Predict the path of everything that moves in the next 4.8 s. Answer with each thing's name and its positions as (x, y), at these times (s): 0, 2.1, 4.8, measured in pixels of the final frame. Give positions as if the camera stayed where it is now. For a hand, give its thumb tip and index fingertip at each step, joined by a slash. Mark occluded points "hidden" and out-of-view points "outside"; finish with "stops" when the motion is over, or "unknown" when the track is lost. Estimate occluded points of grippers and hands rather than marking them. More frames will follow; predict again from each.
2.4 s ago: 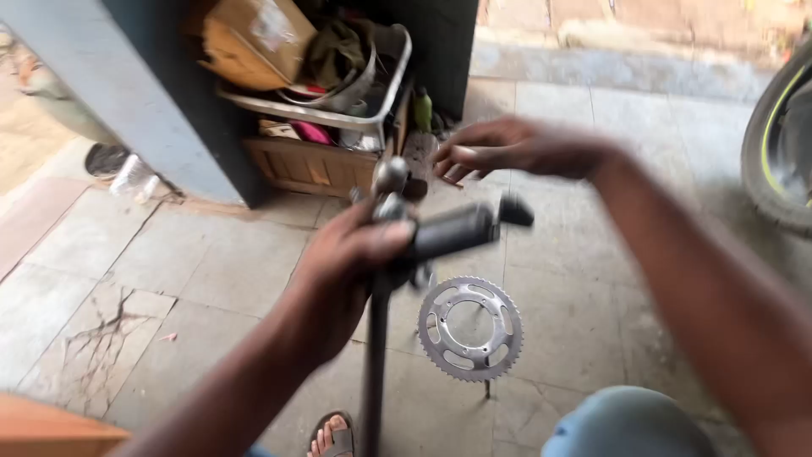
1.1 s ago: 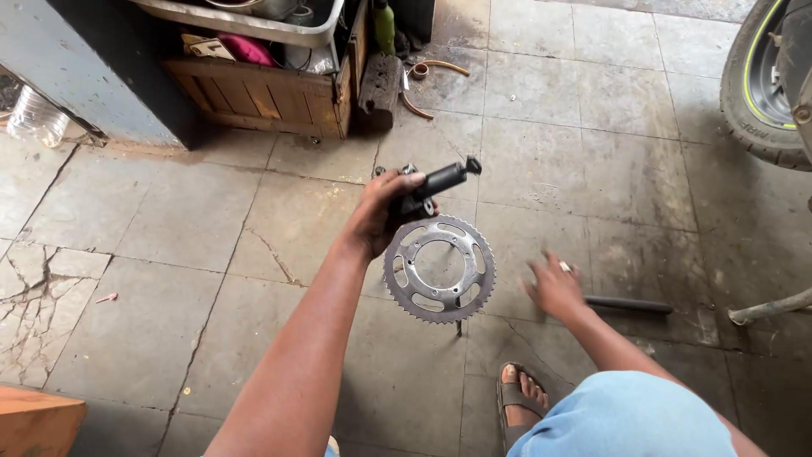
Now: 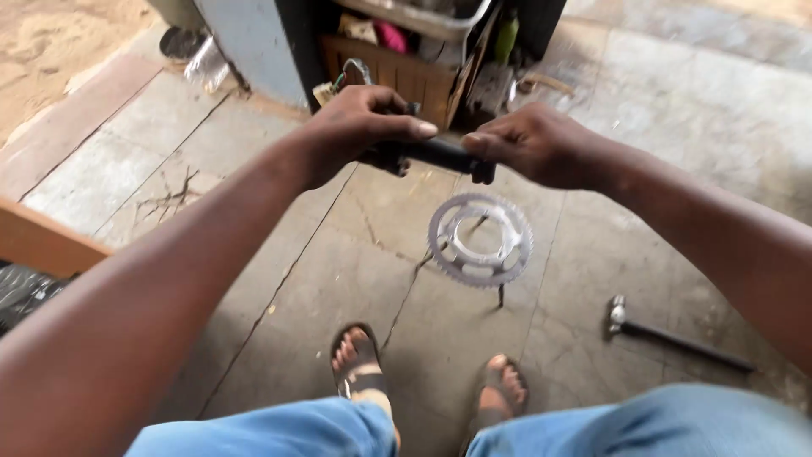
black ignition lock assembly with wire: (416, 151) hidden (433, 242)
key with black head: (483, 169) hidden (538, 300)
left hand: (428, 126)/(415, 121) (214, 199)/(209, 175) unknown

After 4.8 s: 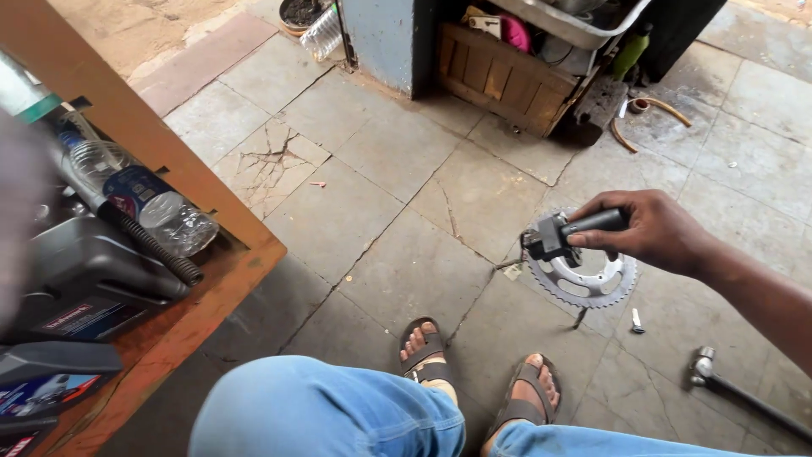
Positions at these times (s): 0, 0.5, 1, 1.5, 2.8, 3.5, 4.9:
black ignition lock assembly with wire: (568, 234) (563, 276) (559, 272) (561, 269) (393, 153) (477, 190) (552, 226)
red plastic lid: hidden (346, 240) (354, 282) (322, 323) stops
small plastic box of tools: hidden (350, 250) (372, 273) (377, 281) stops
green-handled screwdriver: hidden hidden hidden hidden hidden (542, 76) (573, 158)
right hand: (573, 245)/(576, 231) (568, 286)/(571, 271) (563, 280)/(567, 265) (567, 278)/(566, 262) (362, 308)/(373, 311) (551, 87)/(536, 68) (551, 146)/(583, 171)

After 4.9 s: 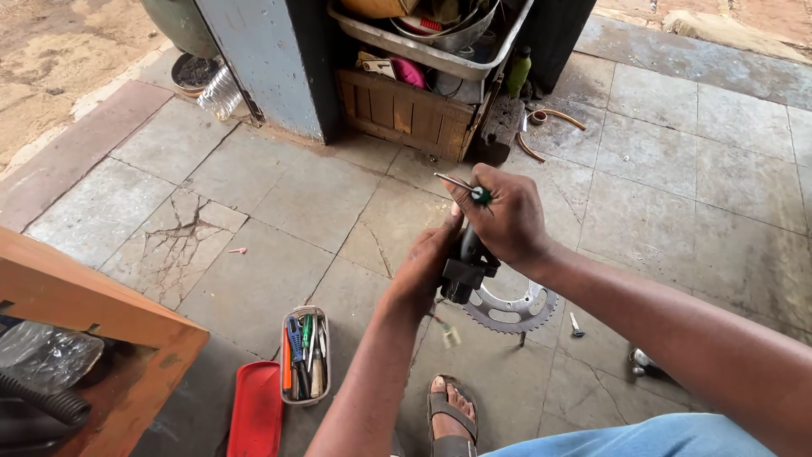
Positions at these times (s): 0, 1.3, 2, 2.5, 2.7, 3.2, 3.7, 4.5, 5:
black ignition lock assembly with wire: (467, 263) (478, 272) (478, 272) (441, 249) (428, 247) (427, 246) (427, 246) (448, 269) (465, 274)
green-handled screwdriver: (472, 192) (467, 140) (453, 155) (517, 194) (494, 219) (493, 225) (479, 224) (510, 254) (530, 274)
left hand: (452, 202)/(488, 244) (471, 212)/(504, 242) (471, 221)/(495, 255) (420, 187)/(453, 217) (410, 188)/(442, 218) (415, 183)/(438, 220) (419, 185)/(440, 220) (463, 198)/(465, 248) (483, 208)/(482, 257)
right hand: (448, 182)/(485, 202) (430, 133)/(455, 174) (417, 157)/(443, 181) (514, 218)/(505, 198) (489, 244)/(482, 218) (495, 245)/(479, 222) (499, 241)/(479, 218) (531, 266)/(512, 257) (551, 292)/(526, 280)

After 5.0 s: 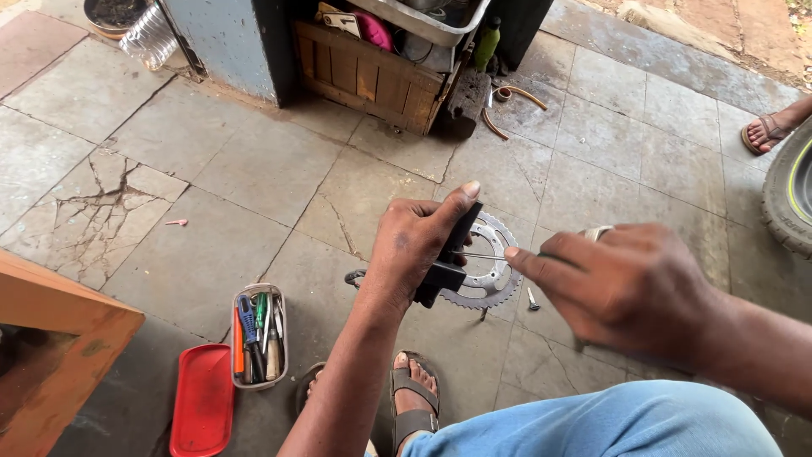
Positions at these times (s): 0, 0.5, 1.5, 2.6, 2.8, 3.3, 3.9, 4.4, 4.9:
black ignition lock assembly with wire: (449, 258) (455, 266) (486, 291) (502, 310) (503, 313) (510, 317) (513, 317) (541, 310) (546, 270)
green-handled screwdriver: (520, 259) (540, 273) (573, 304) (596, 305) (583, 311) (591, 322) (599, 344) (700, 298) (670, 257)
left hand: (473, 186)/(465, 239) (484, 195)/(475, 248) (524, 226)/(508, 278) (552, 252)/(523, 303) (553, 256)/(525, 306) (560, 258)/(534, 309) (562, 258)/(533, 309) (561, 228)/(566, 288) (520, 197)/(572, 244)
right hand: (542, 278)/(517, 265) (556, 290)/(521, 275) (598, 328)/(553, 298) (594, 325)/(580, 310) (592, 336)/(578, 318) (608, 349)/(589, 325) (617, 366)/(587, 332) (673, 329)/(658, 297) (665, 283)/(651, 257)

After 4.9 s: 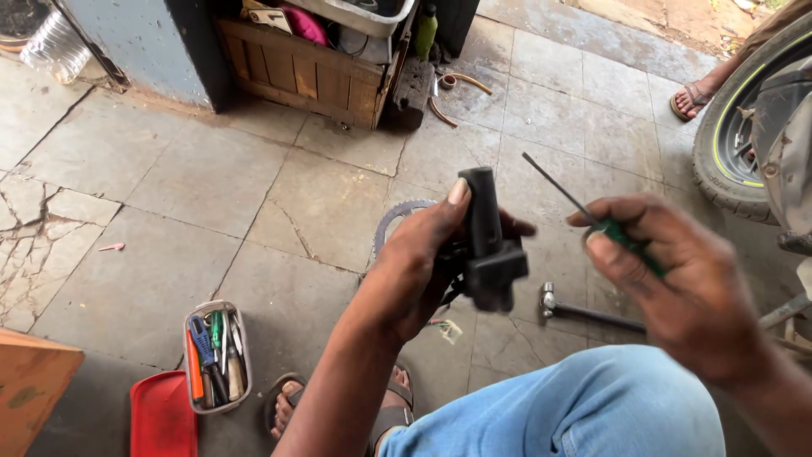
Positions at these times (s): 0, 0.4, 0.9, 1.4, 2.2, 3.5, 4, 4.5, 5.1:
black ignition lock assembly with wire: (487, 251) (454, 219) (511, 302) outside outside hidden hidden outside outside
green-handled screwdriver: (601, 226) (542, 223) (573, 310) (640, 453) outside hidden outside outside outside
left hand: (454, 181)/(510, 223) (409, 152)/(480, 183) (523, 238)/(525, 197) outside outside unknown
right hand: (599, 251)/(585, 227) (517, 270)/(527, 219) (547, 354)/(552, 308) unknown

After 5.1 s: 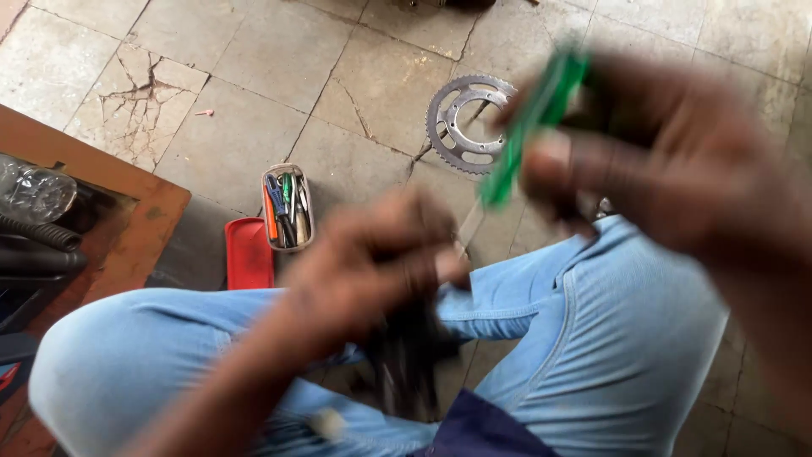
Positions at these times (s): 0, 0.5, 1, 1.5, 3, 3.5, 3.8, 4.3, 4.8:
black ignition lock assembly with wire: (406, 349) outside (393, 210) (388, 163) (452, 217) (438, 251) (406, 198) (424, 208) (425, 226)
green-handled screwdriver: (497, 188) (486, 114) (478, 60) (550, 74) (458, 153) (453, 200) (549, 164) (624, 237) (573, 212)
left hand: (457, 269)/(455, 276) (369, 6)/(380, 18) (432, 97)/(446, 141) (368, 65)/(424, 77) (438, 196)/(420, 85) (411, 217)/(407, 107) (396, 199)/(385, 91) (413, 202)/(425, 103) (430, 237)/(449, 132)
right hand: (547, 154)/(503, 124) outside (500, 15)/(484, 33) (603, 96)/(572, 70) (526, 162)/(481, 144) (516, 192)/(474, 186) (643, 200)/(582, 193) (614, 217)/(644, 236) (638, 169)/(605, 160)

